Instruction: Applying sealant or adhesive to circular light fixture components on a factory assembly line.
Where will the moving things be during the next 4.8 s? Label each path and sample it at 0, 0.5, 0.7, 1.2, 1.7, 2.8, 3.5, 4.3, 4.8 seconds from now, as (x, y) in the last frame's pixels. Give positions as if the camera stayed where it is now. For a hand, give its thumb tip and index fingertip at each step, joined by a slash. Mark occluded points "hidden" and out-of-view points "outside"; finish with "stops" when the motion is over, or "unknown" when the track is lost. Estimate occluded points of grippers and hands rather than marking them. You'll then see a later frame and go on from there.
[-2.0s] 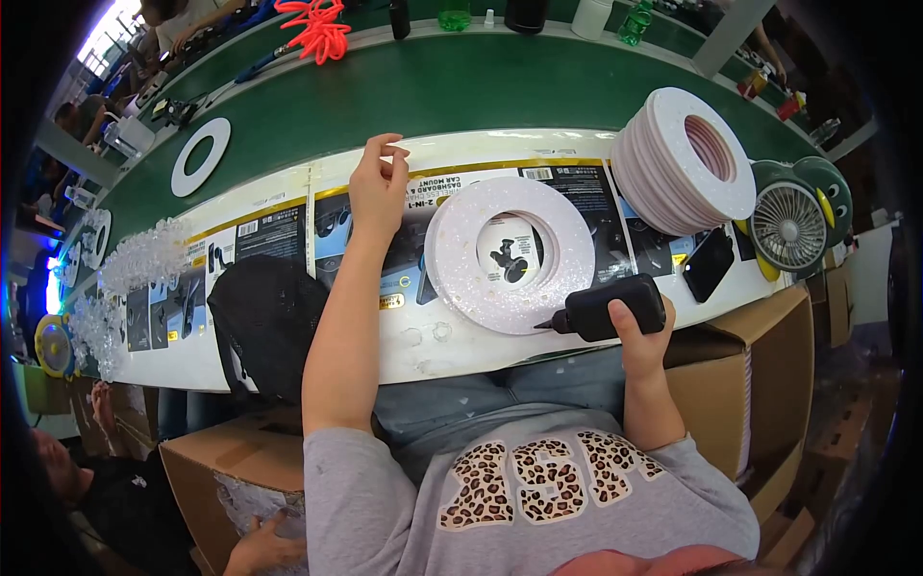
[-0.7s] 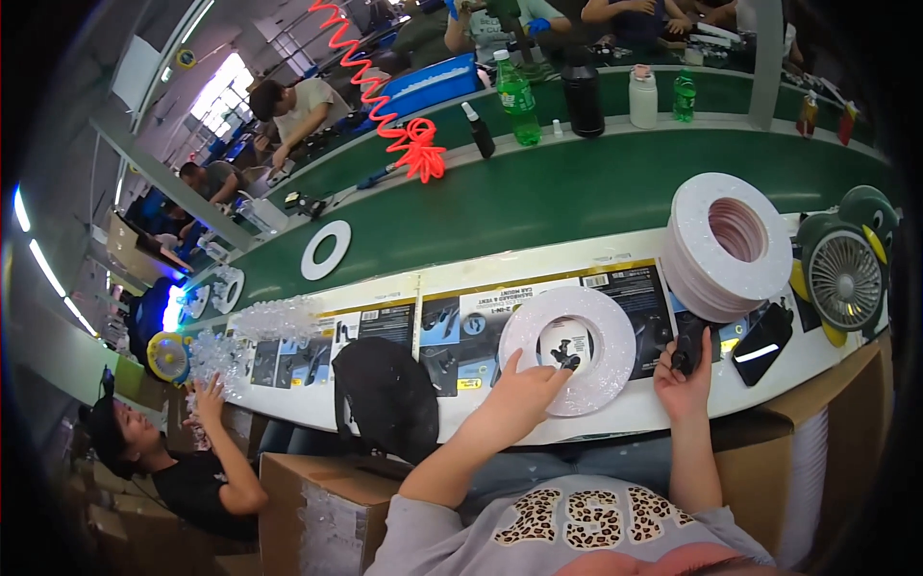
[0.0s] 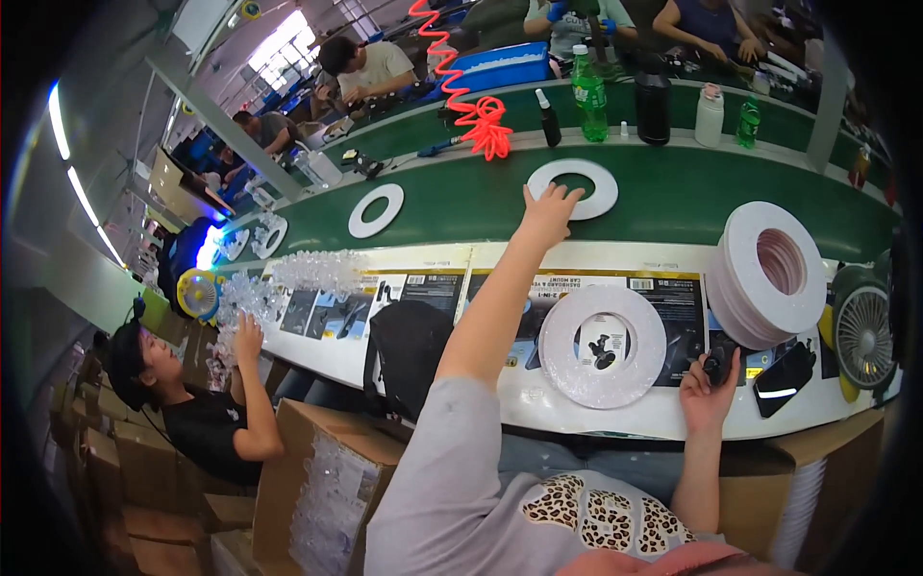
black glue squeeze bottle: (718, 364) (718, 371) (712, 365) (686, 294) (677, 268) (696, 272) (668, 268) (668, 271) (673, 273)
white glittery flat ring: (573, 189) (542, 188) stops
left hand: (572, 236)/(582, 199) (553, 264)/(549, 242) (559, 268)/(558, 250) (597, 306)/(589, 269) (595, 322)/(600, 276) (608, 332)/(616, 277) stops
right hand: (738, 350)/(712, 355) (735, 349)/(723, 341) (735, 346)/(724, 331) (716, 258)/(692, 261) (697, 230)/(678, 233) (727, 245)/(701, 231) (698, 228)/(670, 230) (688, 242)/(669, 240) (693, 244)/(674, 242)

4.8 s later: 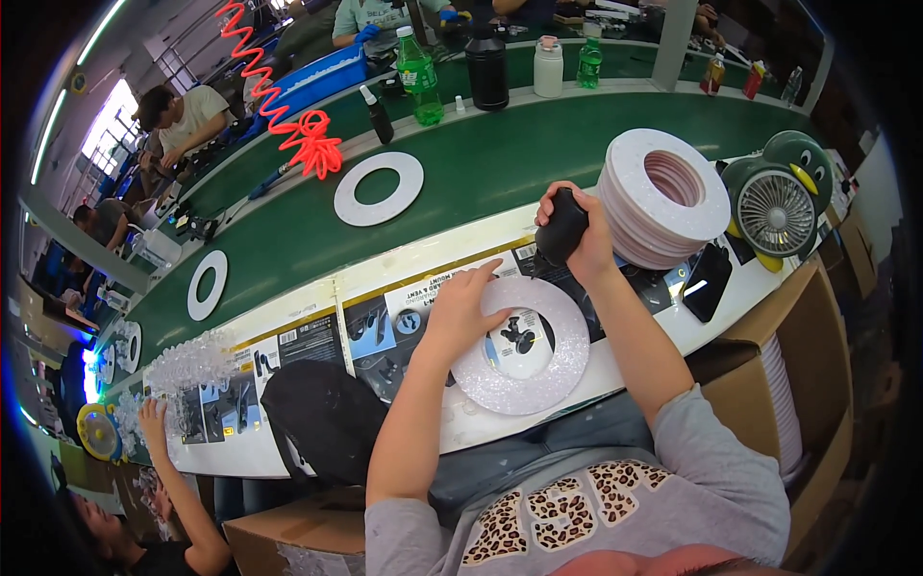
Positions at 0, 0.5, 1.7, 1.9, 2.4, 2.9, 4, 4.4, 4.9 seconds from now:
black glue squeeze bottle: (562, 228) (571, 227) (555, 250) (554, 252) (555, 252) (569, 251) (565, 254) (582, 241) (577, 240)
right hand: (576, 190)/(552, 195) (592, 189)/(568, 192) (572, 205)/(554, 225) (570, 205)/(552, 225) (571, 205)/(553, 225) (584, 204)/(565, 225) (573, 209)/(558, 231) (600, 198)/(580, 216) (594, 196)/(574, 218)

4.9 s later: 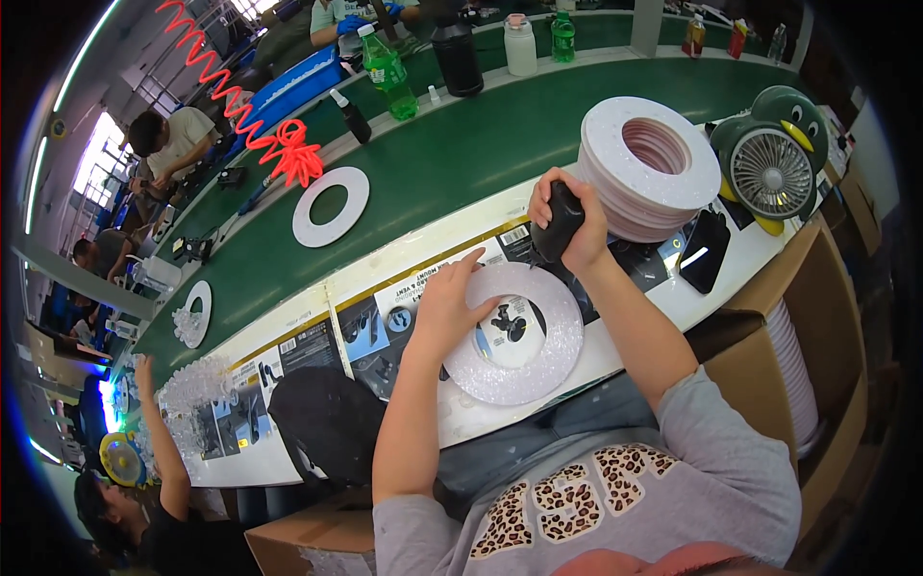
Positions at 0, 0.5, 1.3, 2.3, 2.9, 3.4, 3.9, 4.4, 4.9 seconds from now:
black glue squeeze bottle: (557, 222) (557, 223) (566, 223) (538, 251) (544, 246) (544, 249) (544, 252) (543, 255) (553, 238)
white glittery flat ring: (512, 333) (511, 332) (488, 330) (485, 328) (487, 328) (487, 328) (486, 328) (486, 329) hidden
left hand: (496, 303)/(479, 252) (495, 303)/(480, 252) (471, 301)/(456, 250) stops
right hand: (570, 174)/(552, 199) (570, 176)/(552, 199) (582, 167)/(561, 194) (541, 198)/(530, 233) (547, 194)/(535, 225) unknown

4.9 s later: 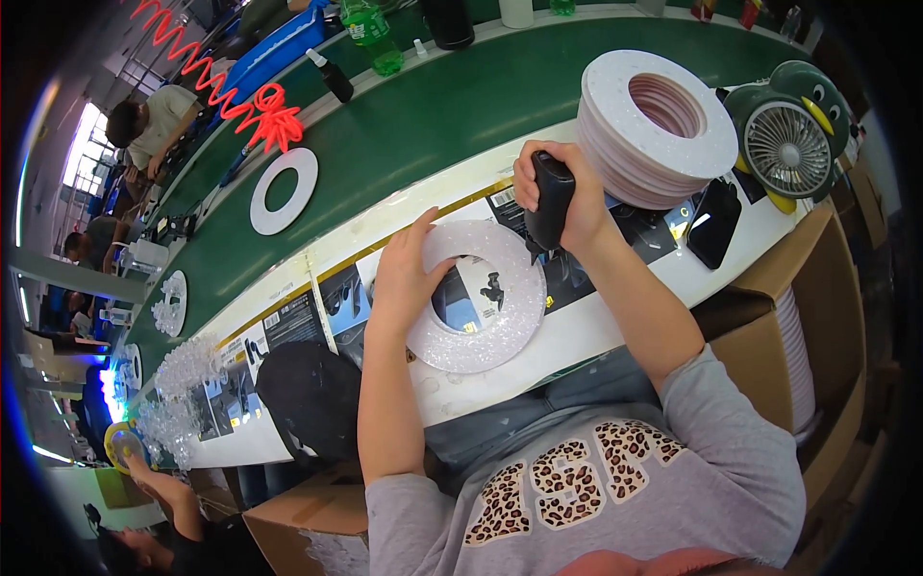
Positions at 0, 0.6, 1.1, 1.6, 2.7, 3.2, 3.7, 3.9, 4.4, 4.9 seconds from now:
black glue squeeze bottle: (549, 202) (548, 202) (554, 203) (543, 208) (533, 231) (522, 240) (524, 237) (524, 235) (520, 252) (512, 260)
right hand: (548, 142)/(538, 177) (544, 143)/(535, 177) (553, 141)/(544, 174) (541, 148)/(533, 183) (534, 167)/(521, 205) (519, 182)/(509, 220) unknown

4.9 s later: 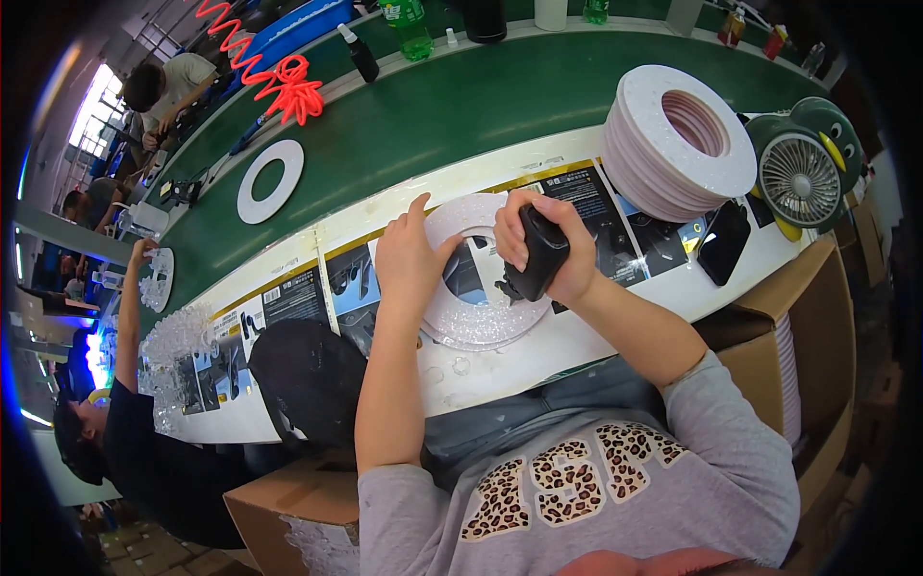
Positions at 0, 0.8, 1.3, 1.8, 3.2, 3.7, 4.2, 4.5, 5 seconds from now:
black glue squeeze bottle: (538, 253) (557, 237) (545, 250) (541, 252) (566, 214) (568, 209) (564, 202) (578, 197) (574, 190)
white glittery flat ring: (479, 268) (473, 264) (468, 261) (469, 260) hidden hidden (464, 270) (467, 280) (431, 202)
left hand: (458, 240)/(424, 198) (448, 238)/(414, 198) (440, 236)/(403, 196) (439, 237)/(403, 197) unknown
right hand: (540, 197)/(526, 235) (574, 173)/(553, 210) (542, 189)/(531, 231) (537, 194)/(526, 235) (571, 154)/(558, 191) (575, 149)/(560, 182) (578, 144)/(572, 163) (591, 148)/(585, 160) (587, 143)/(581, 155)

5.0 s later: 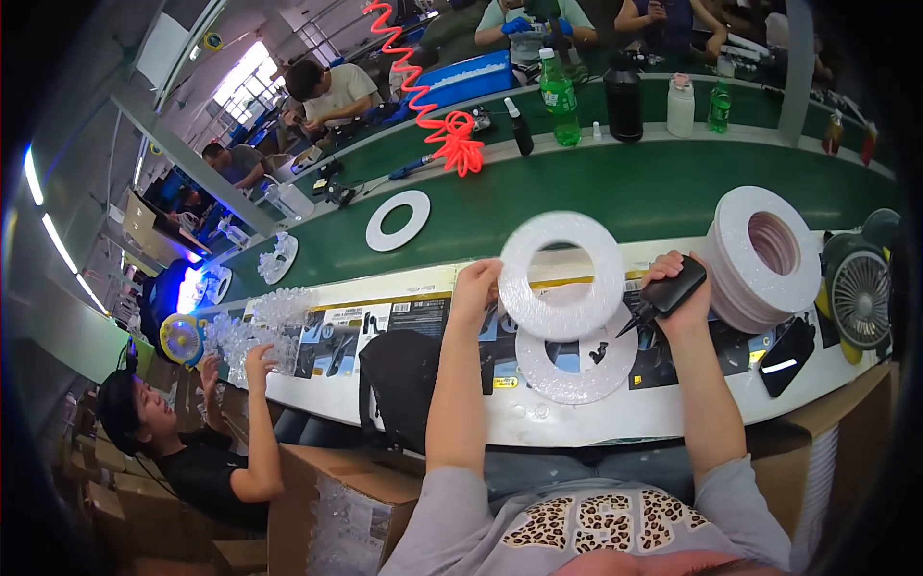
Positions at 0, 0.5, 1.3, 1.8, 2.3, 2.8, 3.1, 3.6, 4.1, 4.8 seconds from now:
black glue squeeze bottle: (671, 291) (669, 290) (666, 296) (667, 299) (652, 309) (626, 335) stops
white glittery flat ring: (561, 275) (561, 201) (554, 207) stops
white glittery flat ring: (575, 346) (575, 346) (578, 344) (583, 344) (580, 336) (595, 337) (595, 337) (595, 338) (602, 339) (604, 340)
left hand: (503, 265)/(509, 265) (522, 205)/(527, 212) (572, 311)/(552, 275) (571, 319)/(558, 276) (559, 314)/(545, 273) (572, 317)/(552, 275) unknown
right hand: (688, 252)/(682, 262) (685, 249)/(680, 261) (685, 253)/(679, 267) (685, 255)/(678, 270) (680, 261)/(661, 284) (644, 291)/(624, 320) (643, 298)/(624, 324) (642, 295)/(625, 321) (639, 302)/(621, 329) (634, 303)/(618, 331)

